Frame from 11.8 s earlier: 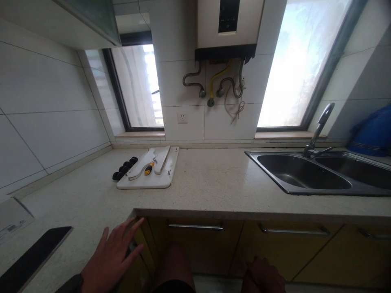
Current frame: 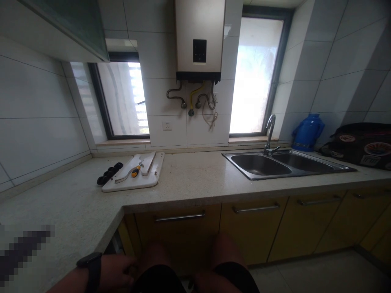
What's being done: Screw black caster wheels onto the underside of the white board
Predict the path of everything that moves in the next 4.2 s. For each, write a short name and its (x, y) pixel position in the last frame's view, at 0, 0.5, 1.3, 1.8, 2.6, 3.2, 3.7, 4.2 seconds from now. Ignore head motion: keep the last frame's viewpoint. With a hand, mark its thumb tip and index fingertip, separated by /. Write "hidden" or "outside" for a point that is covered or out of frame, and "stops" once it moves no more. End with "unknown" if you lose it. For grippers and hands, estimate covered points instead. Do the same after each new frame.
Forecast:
right hand: outside outside/(187, 291) outside outside outside outside (200, 224)/(193, 222) (215, 190)/(213, 189)

